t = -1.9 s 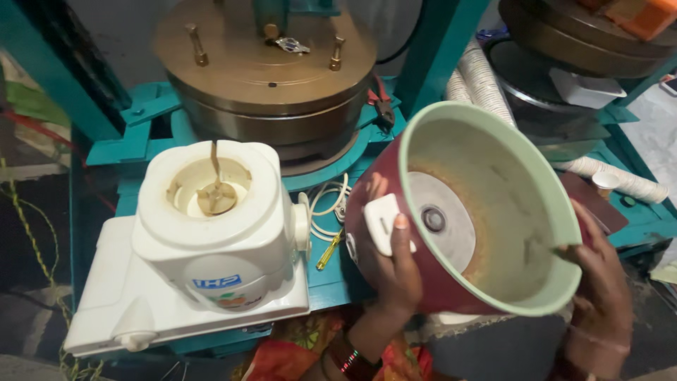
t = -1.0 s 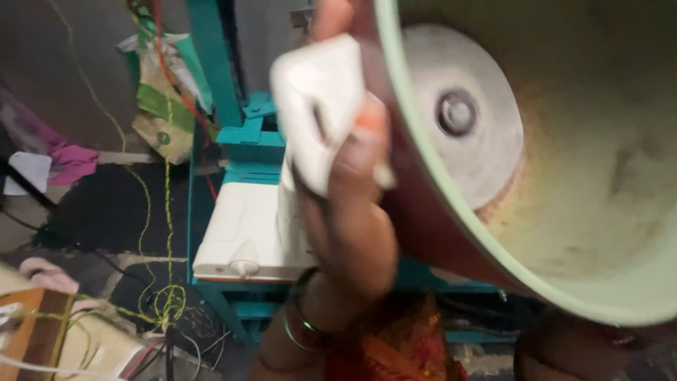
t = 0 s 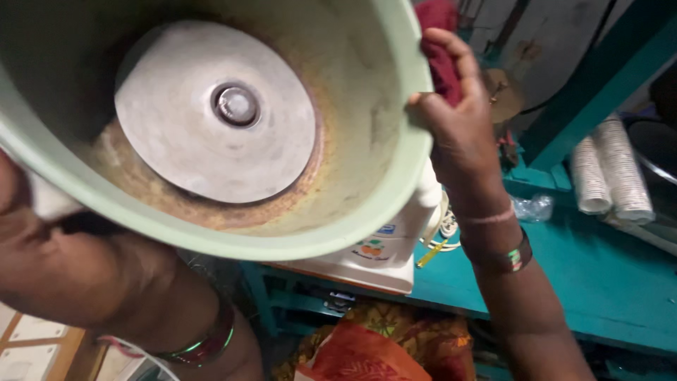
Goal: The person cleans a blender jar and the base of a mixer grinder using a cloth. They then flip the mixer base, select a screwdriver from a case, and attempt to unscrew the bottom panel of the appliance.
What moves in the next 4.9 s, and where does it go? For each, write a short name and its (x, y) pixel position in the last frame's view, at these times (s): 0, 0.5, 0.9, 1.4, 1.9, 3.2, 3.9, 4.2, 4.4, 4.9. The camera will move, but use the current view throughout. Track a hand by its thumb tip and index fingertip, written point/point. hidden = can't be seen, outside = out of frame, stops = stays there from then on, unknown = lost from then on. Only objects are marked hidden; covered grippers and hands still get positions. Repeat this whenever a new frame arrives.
maroon cooker pot with pale green interior: (217, 116) (194, 150) (159, 160) (88, 158) (84, 161) (242, 162) (271, 194) (249, 200) stops
white mixer grinder base with orange bottom: (386, 243) (386, 243) (386, 243) (342, 233) (348, 232) (506, 277) (498, 280) (495, 276) stops
dark red cloth: (442, 53) (350, 118) (347, 126) (379, 168) (391, 183) (613, 233) (598, 234) (598, 235) (599, 236) (609, 239)
left hand: outside (23, 250)/outside outside outside outside (159, 192)/(136, 143) (199, 207)/(177, 176) (177, 220)/(161, 193) (179, 234)/(164, 208) (186, 247)/(160, 231)
right hand: (415, 101)/(429, 34) (341, 142)/(325, 101) (344, 146)/(327, 103) (379, 254)/(370, 186) (397, 254)/(390, 198) (620, 306)/(610, 252) (603, 306)/(592, 255) (604, 310)/(594, 257) (600, 309)/(595, 256) (596, 309)/(594, 251)

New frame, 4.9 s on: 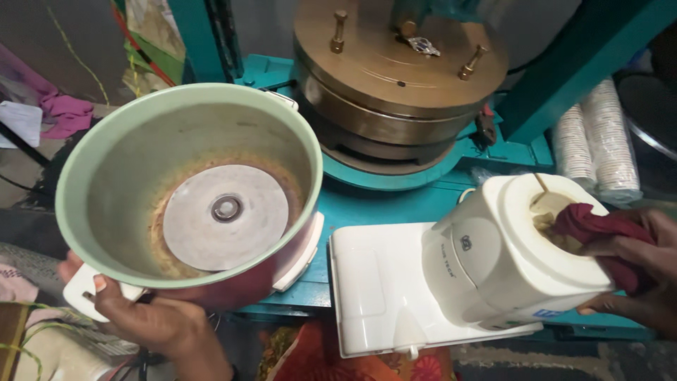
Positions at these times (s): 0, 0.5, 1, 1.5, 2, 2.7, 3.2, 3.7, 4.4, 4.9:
maroon cooker pot with pale green interior: (194, 197) (203, 186) stops
white mixer grinder base with orange bottom: (478, 270) (478, 273) (485, 272) (484, 264) (499, 269) (486, 245) (490, 242) (500, 250) (491, 258) (460, 252)
dark red cloth: (605, 233) (608, 237) (655, 274) (573, 321) hidden hidden (536, 291) (566, 289) (533, 323) (516, 326)
small yellow screwdriver: hidden hidden hidden hidden hidden hidden (596, 295) (627, 297) stops
left hand: (100, 286)/(68, 263) (226, 318)/(151, 328) (582, 336)/(589, 251) (612, 292)/(574, 246) (536, 222)/(514, 170) (514, 177)/(492, 131) (534, 168)/(507, 128) (569, 188)/(537, 150) (593, 254)/(567, 209) (607, 274)/(577, 234)
right hand: (583, 309)/(587, 245) (580, 302)/(602, 216) (661, 271)/outside (582, 312)/(594, 294) (488, 304)/(506, 284) (460, 274)/(458, 250) (533, 308)/(536, 286) (553, 294)/(565, 285) (524, 311)/(529, 306) (508, 307)/(520, 290)

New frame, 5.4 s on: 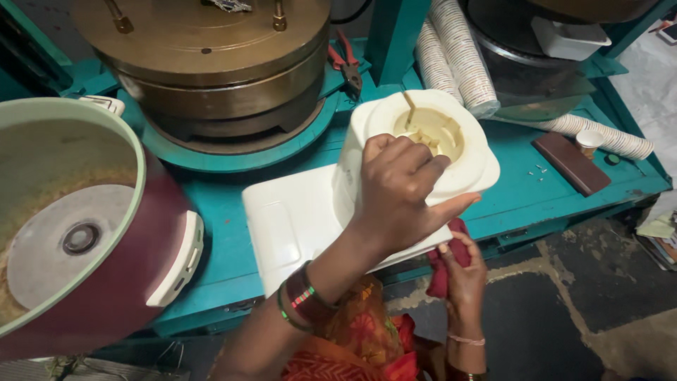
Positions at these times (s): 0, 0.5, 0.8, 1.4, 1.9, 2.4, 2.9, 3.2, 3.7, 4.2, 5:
white mixer grinder base with orange bottom: (370, 201) (372, 195) (372, 193) (354, 189) stops
dark red cloth: (449, 257) (451, 247) (516, 200) (432, 124) (373, 78) (395, 97) (423, 103) (466, 108) (394, 139) (355, 185) (333, 179)
left hand: (476, 201)/(447, 166) (462, 179)/(434, 148) (431, 195)/(396, 122) (410, 226)/(338, 148) (408, 231)/(334, 150) (409, 232)/(326, 158) (406, 232)/(329, 158) (405, 232)/(330, 158) (400, 225)/(327, 157) (347, 257)/(332, 226) (296, 265)/(280, 237)
right hand: (440, 246)/(450, 235) (440, 237)/(445, 226) (519, 188)/(539, 164) (435, 150)/(428, 111) (347, 98)/(343, 89) (352, 194)/(342, 180) (373, 83)/(381, 85) (441, 82)/(431, 90) (375, 168)/(383, 134) (328, 214)/(325, 176) (314, 204)/(311, 173)

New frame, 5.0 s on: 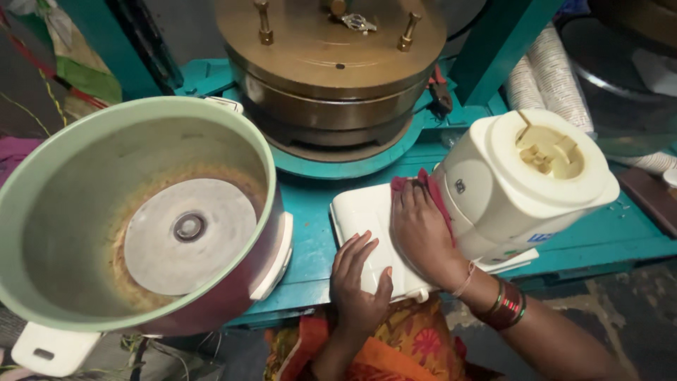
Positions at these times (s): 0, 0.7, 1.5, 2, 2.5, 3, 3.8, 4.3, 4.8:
dark red cloth: (425, 193) (396, 188) (356, 203) (384, 208) (401, 187) (434, 259) (496, 273) (644, 167) (568, 230)
left hand: (386, 271)/(375, 242) (384, 270)/(348, 234) (354, 289)/(326, 250) (362, 278)/(332, 245) (385, 259)/(360, 222) (371, 257)/(359, 226) (377, 261)/(380, 239) (387, 272)/(387, 245) (397, 318)/(394, 251)
right hand: (403, 214)/(403, 184) (377, 238)/(385, 200) (349, 272)/(344, 260) (377, 263)/(363, 229) (372, 244)/(395, 200) (431, 302)/(427, 277) (470, 280)/(476, 268) (607, 199)/(634, 170) (536, 246)/(551, 225)

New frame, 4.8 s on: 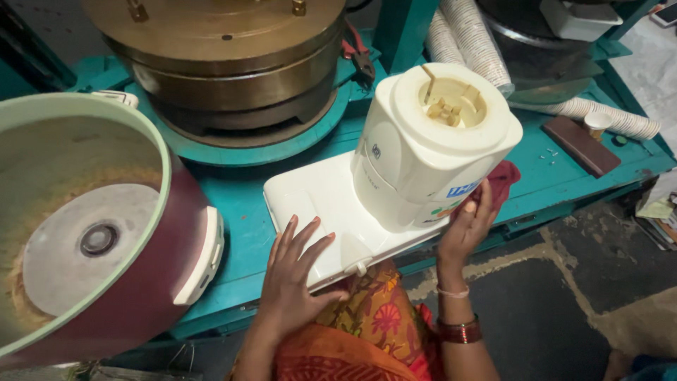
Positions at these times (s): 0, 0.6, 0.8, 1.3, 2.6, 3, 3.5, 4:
white mixer grinder base with orange bottom: (389, 178) (389, 178) (391, 179) (386, 181) (431, 168) (433, 159) (441, 168) (426, 174)
dark red cloth: (497, 182) (472, 217) (469, 221) (458, 225) (473, 220) (485, 220) (524, 216) (515, 226)
left hand: (346, 298)/(333, 232) (317, 283)/(329, 253) (310, 278)/(331, 255) (303, 275)/(328, 254) (386, 302)/(398, 254) (406, 270)/(417, 227) (416, 289)/(415, 228) (359, 261)/(343, 203)
right hand: (470, 202)/(482, 180) (452, 240)/(467, 190) (435, 244)/(457, 185) (436, 235)/(448, 190) (440, 225)/(481, 185) (454, 222)/(488, 181) (491, 231)/(512, 180) (505, 226)/(509, 162)

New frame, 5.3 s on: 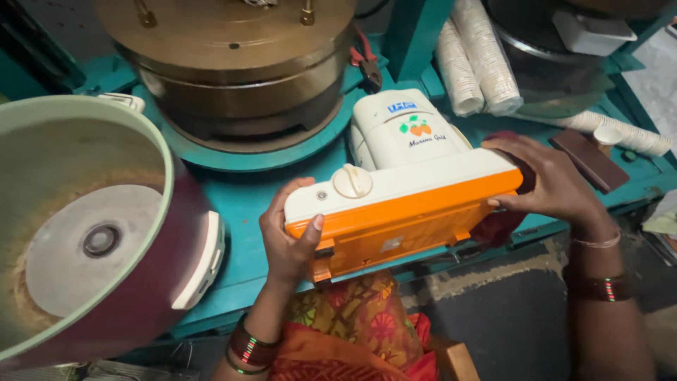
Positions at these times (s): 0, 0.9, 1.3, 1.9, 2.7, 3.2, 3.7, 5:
white mixer grinder base with orange bottom: (402, 190) (400, 197) (403, 196) (402, 193) (398, 200) (397, 195) (402, 192) (419, 196)
dark red cloth: (508, 190) (640, 149) (547, 170) (513, 217) (513, 217) (513, 217) (513, 217) hidden
small yellow screwdriver: hidden hidden hidden hidden (531, 180) (551, 155) hidden hidden
left hand: (321, 219)/(311, 185) (309, 221)/(301, 184) (313, 220)/(304, 183) (314, 220)/(304, 182) (305, 254)/(296, 204) (301, 259)/(301, 216) (329, 263)/(308, 218) (354, 250)/(332, 218)
right hand: (488, 207)/(487, 146) (670, 131)/(676, 105) (545, 160)/(538, 146) (463, 194)/(474, 175) (518, 188)/(524, 169) (551, 163)/(540, 154) (500, 215)/(475, 202) (522, 181)/(496, 176)

